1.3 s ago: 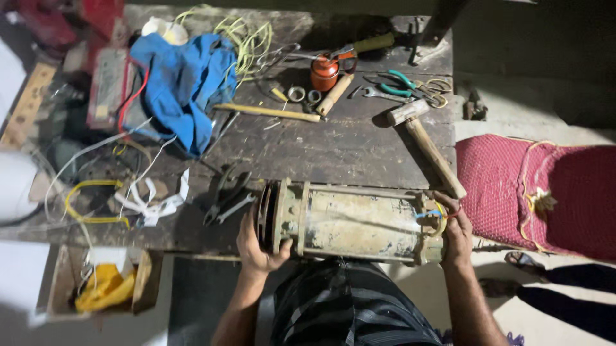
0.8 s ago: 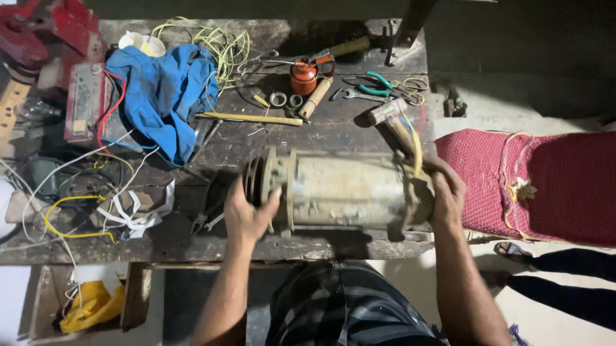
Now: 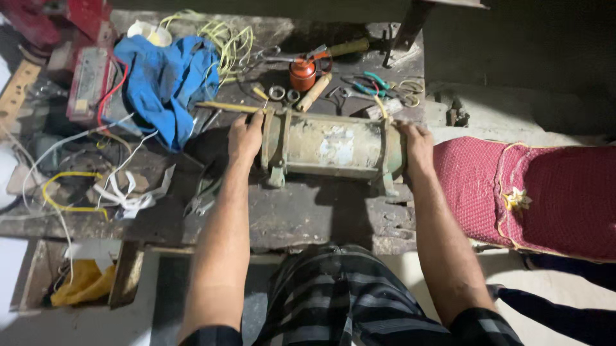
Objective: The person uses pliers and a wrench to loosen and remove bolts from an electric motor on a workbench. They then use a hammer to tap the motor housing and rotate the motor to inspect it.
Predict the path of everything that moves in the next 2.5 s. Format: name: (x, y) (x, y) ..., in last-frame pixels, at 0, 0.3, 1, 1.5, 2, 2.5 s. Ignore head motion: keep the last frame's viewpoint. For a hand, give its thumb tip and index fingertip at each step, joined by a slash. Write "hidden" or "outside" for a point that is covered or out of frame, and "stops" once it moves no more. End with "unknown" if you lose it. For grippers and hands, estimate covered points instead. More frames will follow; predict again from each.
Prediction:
cylindrical electric motor: (332, 146) (332, 149) (319, 173) stops
wooden-handled hammer: (391, 117) (391, 117) (349, 128) (360, 107) (202, 156) (165, 148)
left hand: (260, 111)/(259, 115) (259, 115)/(255, 116) (243, 146)/(242, 150) (237, 149)/(236, 147) (236, 151)/(237, 150) (241, 157)/(244, 157)
right hand: (406, 121)/(397, 121) (406, 128)/(399, 129) (376, 130)/(387, 112) (400, 98)/(413, 75) (291, 129)/(282, 120) (281, 117)/(277, 105)

